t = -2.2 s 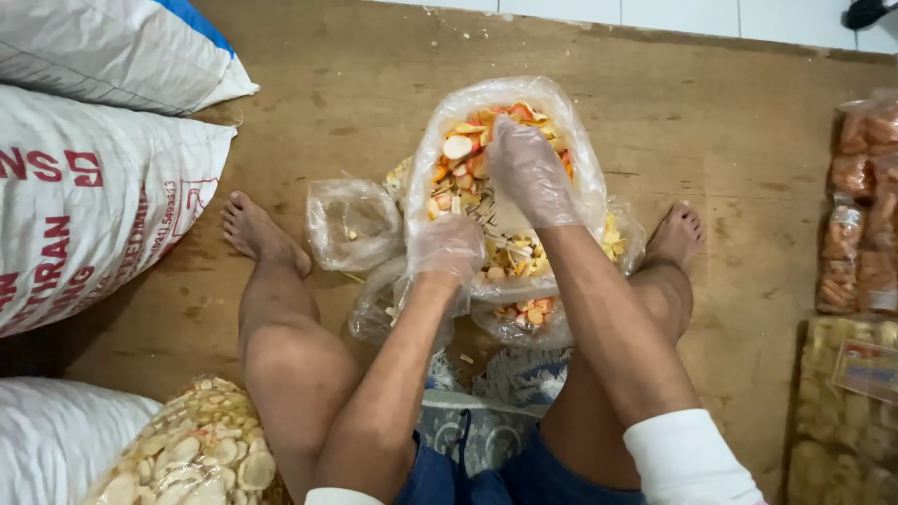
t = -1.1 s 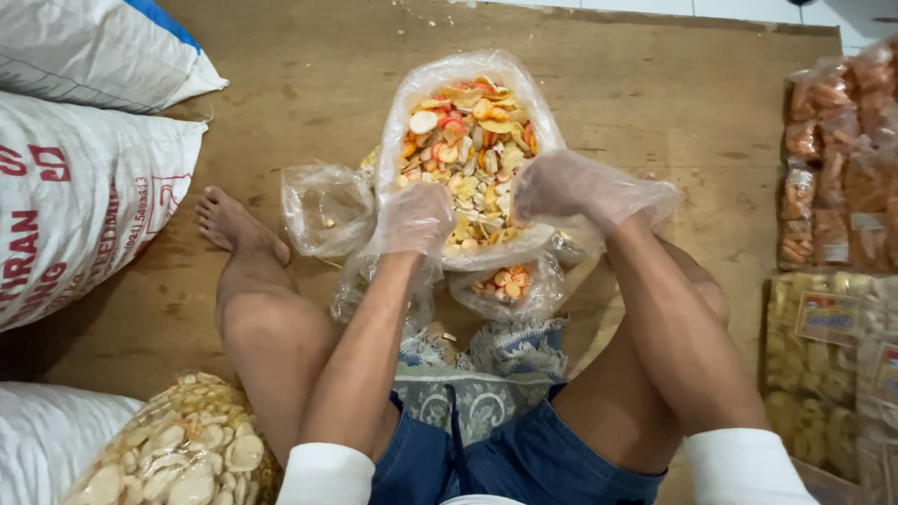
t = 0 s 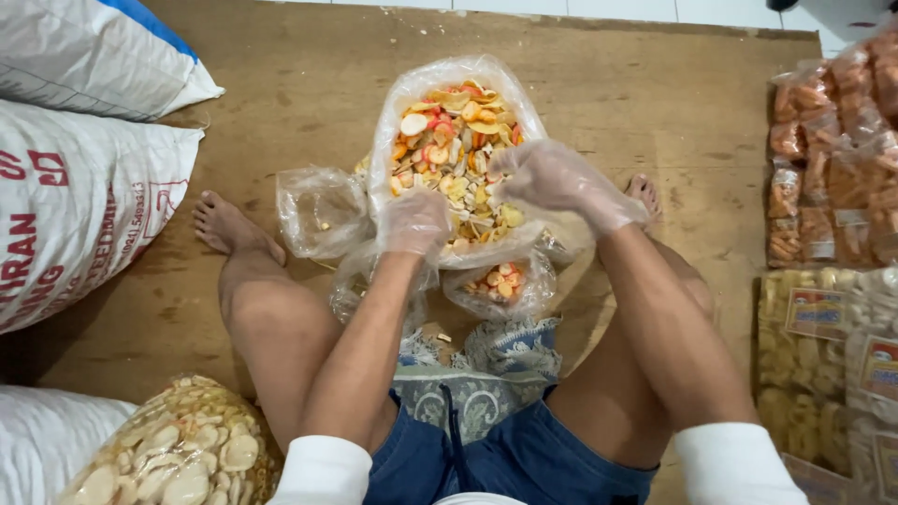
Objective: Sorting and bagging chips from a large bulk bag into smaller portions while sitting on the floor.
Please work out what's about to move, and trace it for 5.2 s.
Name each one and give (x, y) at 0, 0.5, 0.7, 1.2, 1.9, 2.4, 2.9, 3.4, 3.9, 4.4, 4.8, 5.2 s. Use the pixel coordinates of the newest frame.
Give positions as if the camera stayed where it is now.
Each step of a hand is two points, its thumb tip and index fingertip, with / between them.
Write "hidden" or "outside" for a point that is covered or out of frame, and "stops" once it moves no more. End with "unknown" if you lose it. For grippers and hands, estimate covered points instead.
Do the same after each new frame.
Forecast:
left hand: (432, 210)/(432, 217) (438, 206)/(443, 204) (445, 205)/(447, 186) (436, 155)/(408, 111) (432, 166)/(427, 149) (448, 183)/(433, 167) (433, 169)/(416, 147) (423, 149)/(423, 167) (446, 163)/(441, 182) (405, 195)/(402, 200) (416, 192)/(412, 194) (403, 188)/(404, 183)
right hand: (506, 196)/(486, 177) (456, 119)/(469, 89) (432, 132)/(452, 93) (448, 143)/(451, 122) (473, 206)/(470, 202) (467, 170)/(460, 136) (419, 150)/(444, 128) (427, 196)/(446, 188) (464, 198)/(447, 171) (516, 188)/(504, 181) (503, 203)/(489, 192) (500, 206)/(479, 198)

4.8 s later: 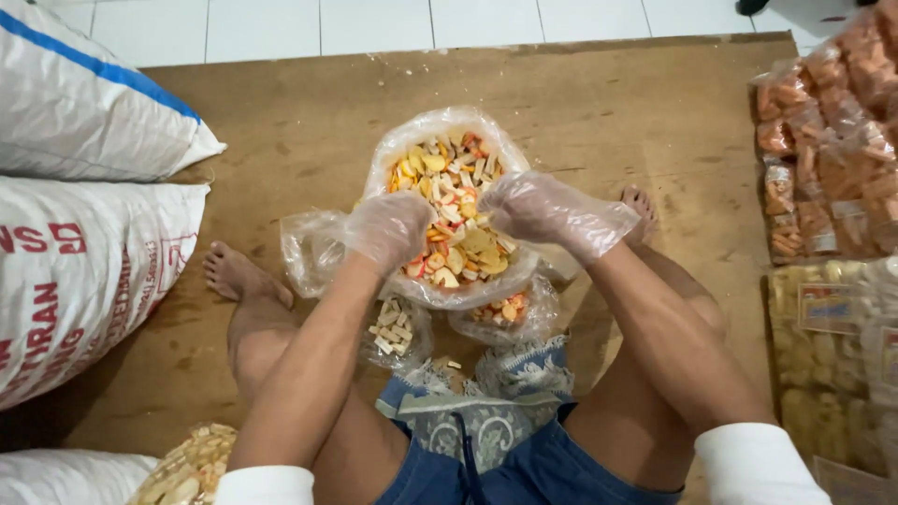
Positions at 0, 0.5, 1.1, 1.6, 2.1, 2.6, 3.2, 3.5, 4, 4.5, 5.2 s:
left hand: (414, 221)/(410, 223) (401, 219)/(402, 213) (457, 247)/(460, 245) (404, 241)/(399, 254) (405, 247)/(400, 257) (448, 238)/(455, 240) (424, 242)/(427, 248) (447, 262)/(417, 262) (456, 272)/(448, 251) (475, 239)/(471, 236) (466, 235)/(470, 228)
right hand: (497, 225)/(483, 215) (494, 228)/(474, 222) (478, 246)/(490, 235) (529, 285)/(543, 275) (521, 283)/(538, 276) (491, 247)/(479, 224) (513, 280)/(526, 278) (526, 286)/(548, 278) (527, 274)/(544, 260) (494, 247)/(495, 233) (605, 182)/(603, 189)

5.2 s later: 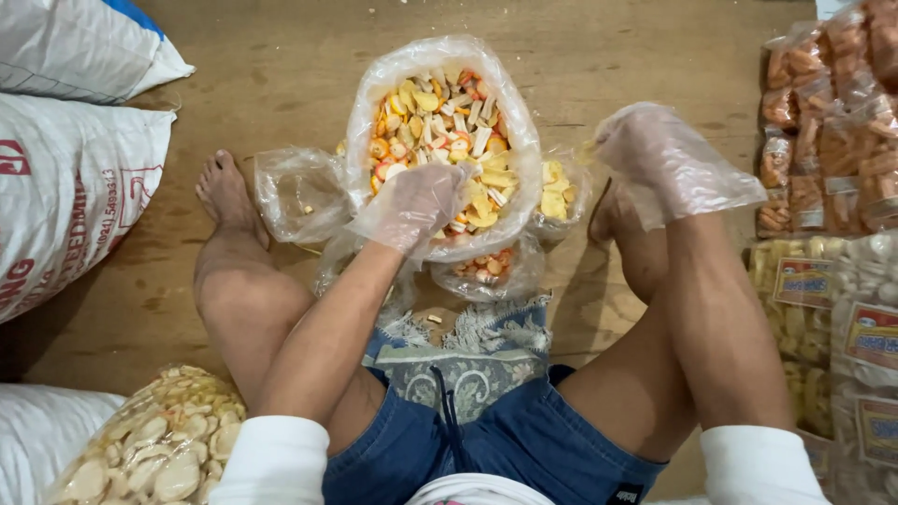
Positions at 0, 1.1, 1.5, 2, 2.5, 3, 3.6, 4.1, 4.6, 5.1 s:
left hand: (457, 188)/(462, 181) (486, 189)/(483, 189) (469, 182)/(468, 175) (444, 179)/(445, 181) (401, 160)/(408, 169) (388, 164)/(391, 173) (399, 189)/(403, 201) (401, 206)/(404, 213) (416, 219)/(416, 218) (443, 212)/(443, 209)
right hand: (609, 140)/(607, 147) (497, 200)/(495, 192) (503, 170)/(498, 164) (594, 154)/(591, 149) (507, 183)/(511, 175) (468, 197)/(483, 197) (500, 260)/(498, 250) (511, 286)/(519, 262) (477, 242)/(486, 233) (477, 230)/(480, 222)

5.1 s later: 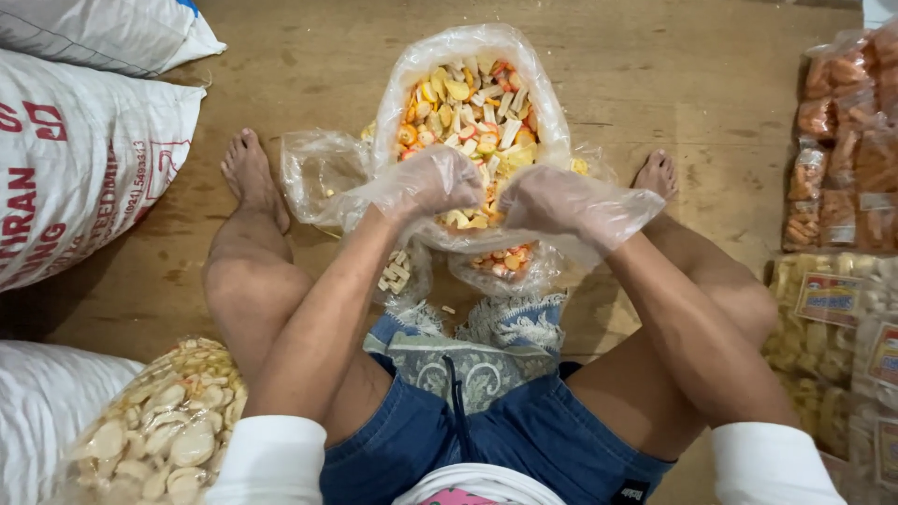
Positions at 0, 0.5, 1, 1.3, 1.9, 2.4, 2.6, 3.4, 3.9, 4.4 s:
left hand: (473, 204)/(471, 201) (437, 177)/(433, 189) (433, 184)/(431, 192) (389, 195)/(375, 204) (391, 219)/(385, 220) (444, 195)/(440, 194) (439, 181)/(426, 192) (383, 218)/(371, 219) (374, 181)/(370, 150) (442, 204)/(424, 198)
right hand: (508, 222)/(510, 215) (544, 262)/(552, 238) (506, 222)/(494, 197) (498, 227)/(501, 203) (488, 206)/(499, 201) (482, 211)/(477, 204) (476, 206)/(465, 199) (477, 180)/(465, 176) (462, 180)/(470, 179) (475, 189)/(467, 183)

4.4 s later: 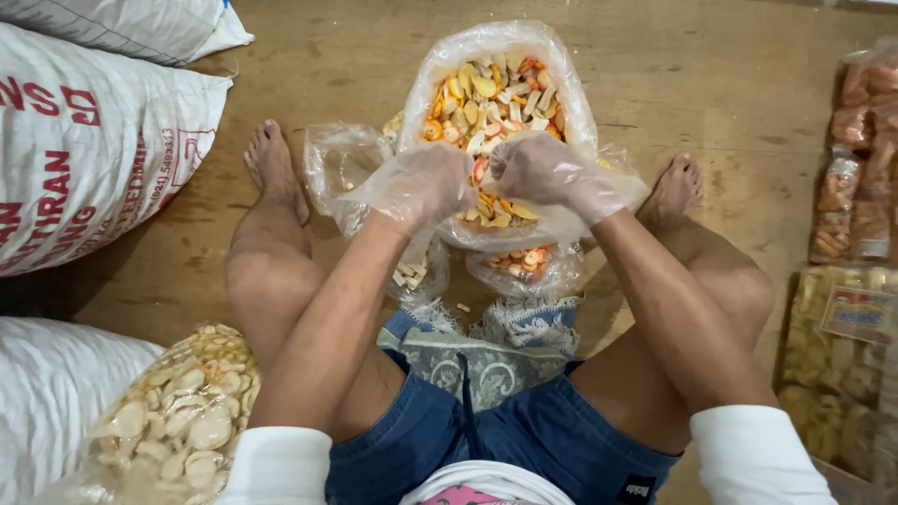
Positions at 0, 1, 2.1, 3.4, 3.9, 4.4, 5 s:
left hand: (470, 200)/(451, 193) (397, 201)/(370, 190) (450, 177)/(443, 188) (457, 177)/(455, 187) (522, 193)/(520, 189) (485, 188)/(481, 191) (478, 191)/(467, 200)
right hand: (502, 187)/(493, 181) (498, 198)/(505, 199) (596, 140)/(614, 149) (628, 180)/(626, 172) (554, 198)/(543, 192) (629, 175)/(628, 169) (663, 175)/(661, 161)

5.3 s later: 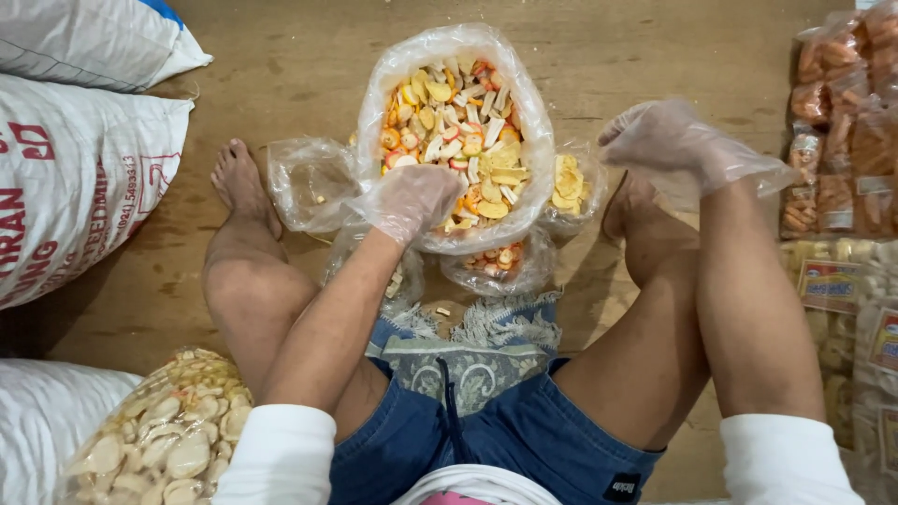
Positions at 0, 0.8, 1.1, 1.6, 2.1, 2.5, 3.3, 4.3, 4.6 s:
left hand: (441, 186)/(427, 206) (485, 204)/(494, 191) (462, 203)/(462, 199) (454, 205)/(447, 209) (459, 210)/(451, 212) (464, 195)/(460, 195) (472, 203)/(459, 198) (486, 208)/(471, 205) (496, 182)/(479, 181)
right hand: (611, 152)/(610, 153) (520, 206)/(519, 196) (550, 238)/(559, 238) (526, 230)/(540, 221) (515, 218)/(531, 215) (517, 210)/(531, 211) (535, 231)/(543, 229) (528, 207)/(547, 210) (539, 178)/(562, 178)

